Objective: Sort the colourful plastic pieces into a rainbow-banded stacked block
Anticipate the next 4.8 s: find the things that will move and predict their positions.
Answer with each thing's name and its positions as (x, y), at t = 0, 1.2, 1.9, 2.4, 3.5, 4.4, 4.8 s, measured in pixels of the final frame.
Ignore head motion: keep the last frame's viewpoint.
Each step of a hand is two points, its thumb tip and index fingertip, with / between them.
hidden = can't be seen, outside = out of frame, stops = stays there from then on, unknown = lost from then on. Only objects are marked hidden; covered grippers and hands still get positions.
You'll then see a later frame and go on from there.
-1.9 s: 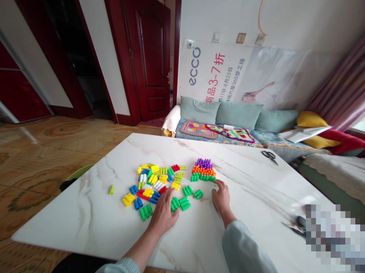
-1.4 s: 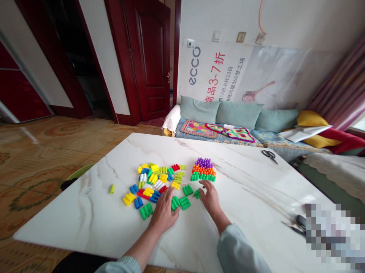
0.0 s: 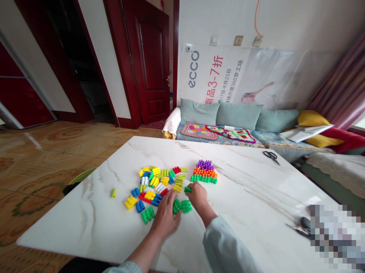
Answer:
green plastic piece: (188, 190) (194, 179) hidden hidden hidden hidden hidden
green plastic piece: (186, 206) (186, 206) (186, 204) (195, 205) hidden hidden hidden
right hand: (188, 192)/(187, 189) (206, 185)/(205, 188) (187, 207)/(184, 198) (193, 208)/(192, 205) (212, 193)/(209, 189) (176, 209)/(169, 206) (182, 210)/(179, 208)

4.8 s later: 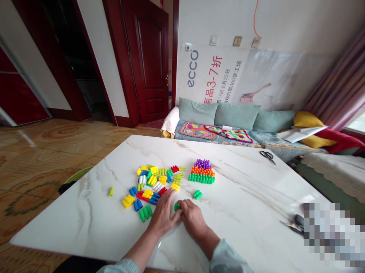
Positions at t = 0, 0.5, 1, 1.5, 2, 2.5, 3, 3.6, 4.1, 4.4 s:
green plastic piece: (177, 206) (194, 182) (194, 181) hidden hidden hidden hidden hidden hidden hidden
green plastic piece: (197, 195) (197, 195) (198, 195) (198, 194) (202, 191) (206, 187) hidden hidden hidden hidden
green plastic piece: (145, 213) (145, 213) (145, 213) (145, 213) (145, 213) (145, 213) (145, 213) (142, 213) (185, 208) (188, 203)
left hand: (178, 208)/(175, 191) (179, 208)/(175, 190) (179, 208)/(175, 190) (179, 208)/(175, 190) (179, 207)/(175, 190) (179, 208)/(175, 190) (179, 208)/(175, 190) (163, 209)/(168, 202) (177, 223)/(187, 214) (176, 187)/(182, 182)
right hand: (180, 209)/(176, 207) (198, 183)/(194, 181) (196, 191)/(190, 188) (206, 197)/(197, 191) (198, 196)/(193, 199) (206, 188)/(205, 186) (204, 193)/(199, 189) (197, 198)/(194, 190) (183, 216)/(181, 201) (189, 204)/(186, 201)

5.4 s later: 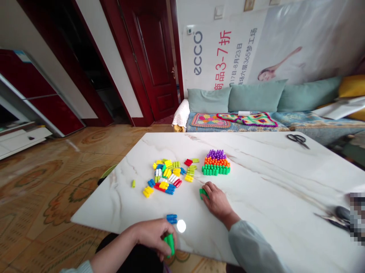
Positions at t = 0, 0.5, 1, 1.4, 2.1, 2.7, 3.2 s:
green plastic piece: (203, 193) (204, 192) (209, 187) (224, 176) hidden hidden hidden
green plastic piece: (169, 244) (190, 184) (196, 183) (197, 184) (197, 184) (201, 186) (234, 176)
left hand: (170, 255)/(175, 250) (193, 185)/(191, 180) (198, 183)/(197, 178) (198, 185)/(198, 180) (198, 186)/(198, 180) (196, 186)/(199, 178) (200, 185)/(200, 177)
right hand: (203, 193)/(202, 191) (202, 196)/(202, 188) (209, 189)/(208, 185) (226, 178)/(223, 175) (227, 180)/(224, 177) (201, 189)/(200, 185) (237, 177)/(233, 175)

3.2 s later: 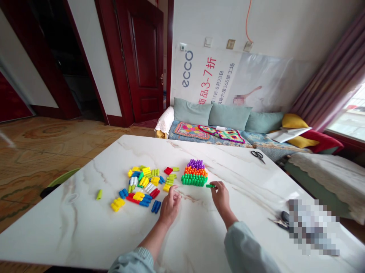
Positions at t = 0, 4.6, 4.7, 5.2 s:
left hand: (179, 196)/(179, 187) (181, 200)/(181, 192) (181, 200)/(183, 197) (181, 198)/(183, 199)
right hand: (213, 187)/(210, 185) outside (160, 259)/(160, 262) (198, 199)/(199, 205)

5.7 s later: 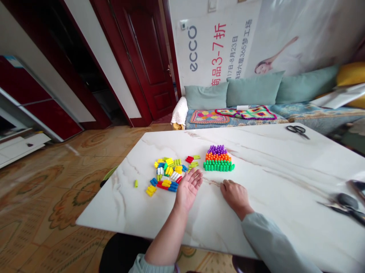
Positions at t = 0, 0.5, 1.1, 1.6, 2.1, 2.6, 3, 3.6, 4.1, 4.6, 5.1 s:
green plastic piece: hidden hidden hidden hidden hidden hidden hidden (216, 185) (217, 185) (216, 191) (232, 174)
green plastic piece: hidden hidden hidden hidden hidden (167, 170) (169, 167) (211, 178) stops
left hand: (188, 173)/(196, 170) (166, 170)/(191, 163) (163, 176)/(171, 167) (166, 176)/(172, 169) (164, 174)/(166, 169) (163, 172)/(167, 167) (166, 169)/(169, 164) (201, 191)/(202, 175) (201, 195)/(202, 183) stops
right hand: (223, 184)/(225, 188) (223, 184)/(225, 189) (223, 184)/(225, 189) (223, 184)/(225, 189) (223, 184)/(225, 189) (223, 184)/(225, 189) (223, 184)/(225, 189) (224, 183)/(225, 186) (216, 186)/(218, 177) (221, 195)/(216, 190) (234, 176)/(232, 174)

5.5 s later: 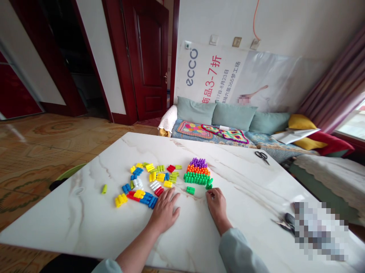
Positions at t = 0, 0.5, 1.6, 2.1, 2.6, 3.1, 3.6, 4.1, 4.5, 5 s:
green plastic piece: (190, 190) (190, 190) (204, 187) (204, 184) stops
yellow plastic piece: (120, 200) (120, 200) (120, 200) (120, 200) (120, 200) (120, 200) (120, 200) (120, 200) (120, 200) (139, 195)
left hand: (177, 208)/(180, 194) (177, 208)/(181, 194) (177, 208)/(181, 194) (177, 208)/(181, 194) (179, 209)/(180, 194) (171, 211)/(178, 203) (143, 163)/(142, 162) (142, 161)/(147, 166) (114, 184)/(114, 181) (136, 180)/(139, 175)
right hand: (209, 192)/(207, 194) (201, 193)/(197, 189) (203, 193)/(202, 195) (199, 195)/(199, 190) (195, 200)/(194, 194) stops

